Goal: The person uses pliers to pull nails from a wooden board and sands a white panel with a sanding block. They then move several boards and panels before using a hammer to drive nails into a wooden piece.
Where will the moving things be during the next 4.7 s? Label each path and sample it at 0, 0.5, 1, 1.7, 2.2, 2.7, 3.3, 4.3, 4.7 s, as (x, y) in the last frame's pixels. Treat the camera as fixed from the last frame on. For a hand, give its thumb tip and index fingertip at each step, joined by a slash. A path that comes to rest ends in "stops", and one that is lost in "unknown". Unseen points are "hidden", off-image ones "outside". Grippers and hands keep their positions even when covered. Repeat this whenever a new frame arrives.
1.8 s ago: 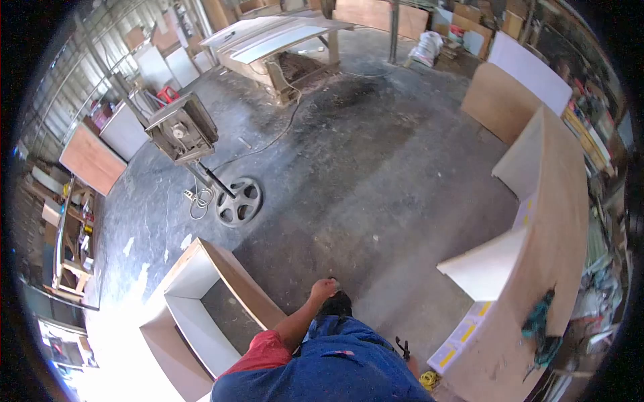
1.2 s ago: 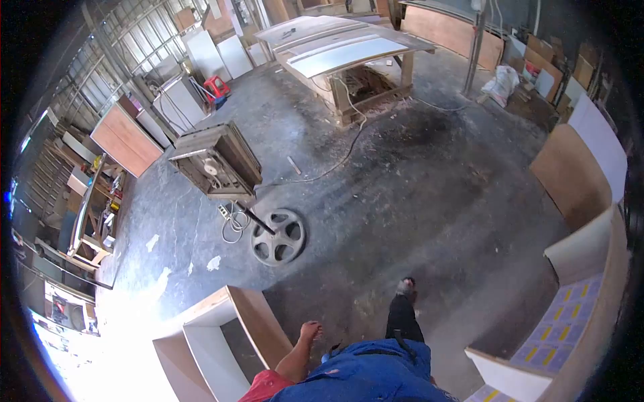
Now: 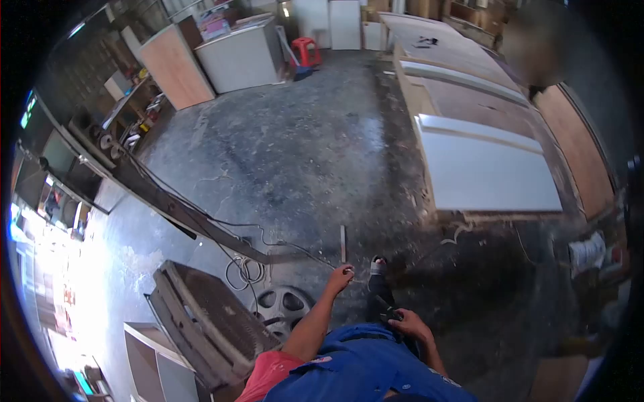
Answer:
green and black pliers: (389, 313) (364, 135) hidden hidden (253, 140) (298, 162) (370, 160) (435, 194) (439, 90)
white laminated plywood panel: (490, 176) (490, 176) (490, 176) (490, 176) (490, 176) (490, 176) (490, 176) (495, 171) (479, 107)
long wooden strip with one white face: (480, 131) (480, 131) (480, 131) (480, 131) (480, 131) (480, 131) (480, 131) (484, 129) (479, 103)
left hand: (352, 271)/(351, 264) (296, 283)/(294, 284) (247, 170)/(245, 172) (332, 156)/(335, 157) (343, 132)/(347, 136) (435, 122)/(442, 116) (438, 133)/(452, 122) (433, 131)/(446, 118) (432, 94)/(441, 102)
right hand: (390, 318)/(395, 311) (363, 138)/(368, 136) (333, 152)/(338, 152) (234, 125)/(238, 125) (257, 138)/(258, 138) (299, 148)/(294, 148) (371, 153)/(369, 158) (446, 197)/(448, 199) (435, 84)/(444, 85)

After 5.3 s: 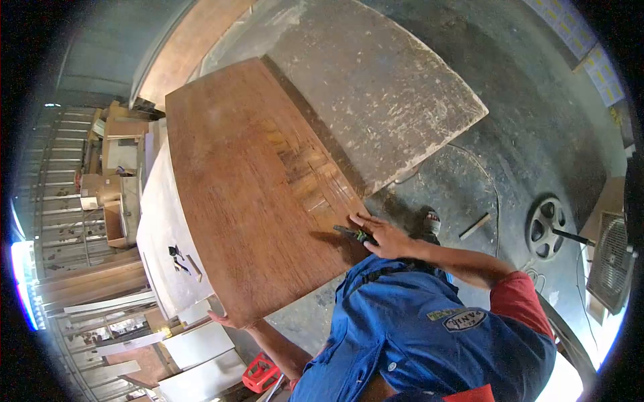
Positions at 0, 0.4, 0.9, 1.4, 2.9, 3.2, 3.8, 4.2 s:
green and black pliers: (355, 234) (352, 207) (360, 216) (371, 225) (502, 195) (486, 193) (383, 223) (266, 321)
white laminated plywood panel: (257, 186) (272, 197) (273, 198) (275, 198) (411, 105) (396, 115) (377, 70) (377, 70)
left hand: (220, 307)/(208, 302) (239, 302)/(233, 297) (241, 302)/(235, 297) (232, 303)/(230, 285) (402, 220)/(367, 193) (397, 222)/(366, 196) (363, 262)/(351, 242) (301, 316)/(295, 303)
right hand: (367, 241)/(355, 212) (367, 219)/(372, 207) (369, 228)/(380, 219) (378, 236)/(385, 226) (528, 170)/(508, 170) (504, 173)/(491, 174) (395, 212)/(396, 211) (296, 299)/(295, 288)

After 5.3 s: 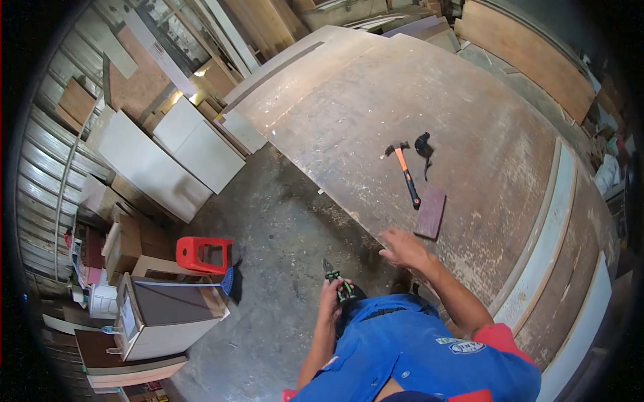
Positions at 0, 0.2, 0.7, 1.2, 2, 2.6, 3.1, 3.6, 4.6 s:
green and black pliers: (337, 281) (327, 233) (286, 117) (279, 107) stops
claw hammer with orange handle: (406, 172) (406, 172) (400, 173) (375, 280) outside outside outside outside outside
reddish sanding block: (431, 211) (431, 211) (431, 211) (431, 211) (438, 232) (547, 398) (538, 399) outside outside
left hand: (341, 277)/(340, 275) (330, 225)/(329, 223) (286, 120)/(289, 116) (371, 174)/(374, 160) (451, 221)/(445, 200) outside outside outside outside
right hand: (385, 252)/(383, 234) (390, 201)/(396, 185) (395, 185)/(400, 186) (362, 281)/(363, 290) outside outside outside outside outside

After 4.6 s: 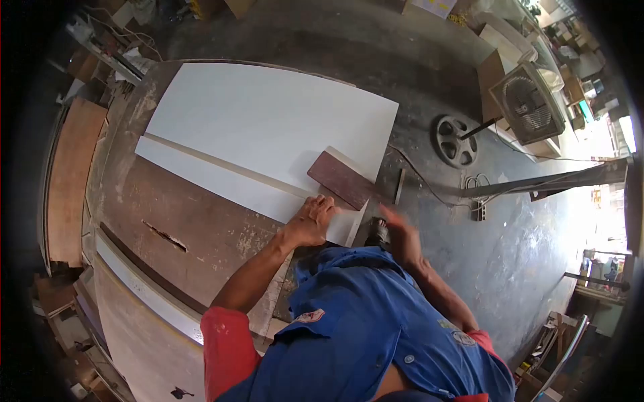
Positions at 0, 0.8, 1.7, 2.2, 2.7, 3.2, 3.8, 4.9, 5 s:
long wooden strip with one white face: (236, 186) (207, 269) (151, 309) (155, 309) (190, 352) outside outside outside outside
claw hammer with orange handle: (387, 211) (388, 207) (314, 244) (310, 249) (307, 276) (272, 340) outside outside outside
left hand: (323, 223)/(336, 207) (239, 263)/(169, 282) (177, 394)/(166, 401) (181, 395)/(168, 391) outside outside outside outside outside
right hand: (396, 229)/(400, 229) (392, 226)/(395, 228) (339, 244)/(347, 237) (333, 249)/(340, 239) (328, 264)/(327, 253) (287, 323)/(286, 316) (230, 395)/(229, 392) outside outside

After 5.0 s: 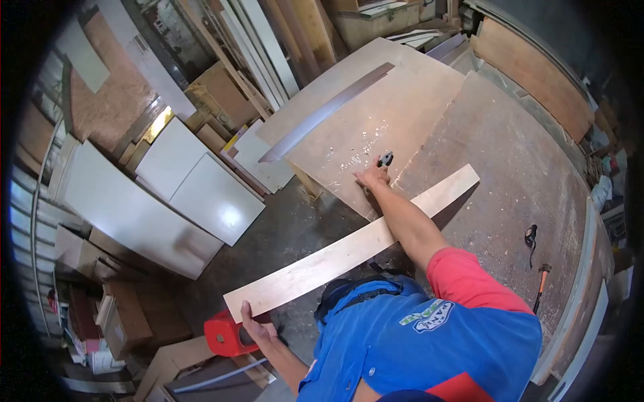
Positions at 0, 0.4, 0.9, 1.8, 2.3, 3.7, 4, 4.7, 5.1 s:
green and black pliers: (382, 164) (389, 149) (396, 222) (389, 226) (341, 231) (390, 262) (412, 306) (459, 389) outside
long wooden strip with one white face: (357, 246) (321, 212) (318, 198) (309, 209) (333, 191) (386, 197) (389, 182) (542, 222) (542, 222)
left hand: (244, 301)/(245, 290) (220, 255)/(210, 238) (201, 223)/(198, 203) (208, 238)/(202, 220) (240, 210)/(234, 187) (279, 234)/(286, 235) (275, 218)/(285, 228) (459, 299)/(461, 299) (515, 350)/(517, 348)
right hand: (357, 169)/(382, 150) (382, 156)/(381, 150) (407, 247)/(406, 216) (385, 236)/(380, 234) (353, 253)/(340, 218) (382, 267)/(379, 258) (412, 298)/(414, 294) (458, 394)/(459, 389) outside

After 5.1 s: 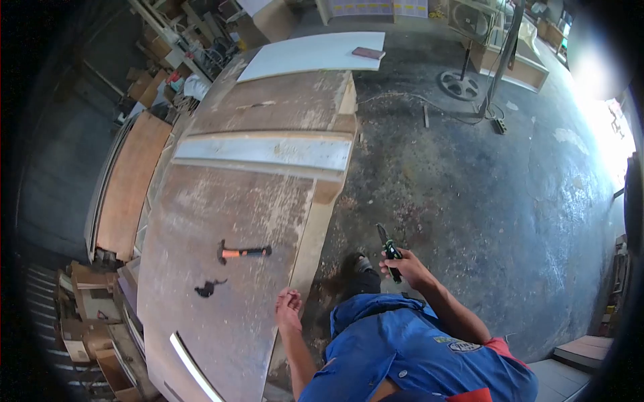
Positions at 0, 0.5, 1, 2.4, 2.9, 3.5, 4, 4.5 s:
green and black pliers: (389, 251) (439, 159) (434, 84) (273, 62) (255, 70) stops
left hand: (287, 292)/(287, 287) (335, 122)/(336, 117) (388, 80)/(387, 80) (276, 76)/(266, 79) stops
right hand: (387, 260)/(383, 255) (434, 161)/(432, 162) (433, 85)/(431, 89) (278, 61)/(276, 61) (260, 62)/(252, 66) (259, 62)/(250, 66) (255, 66)/(249, 68) (253, 67)/(254, 65)

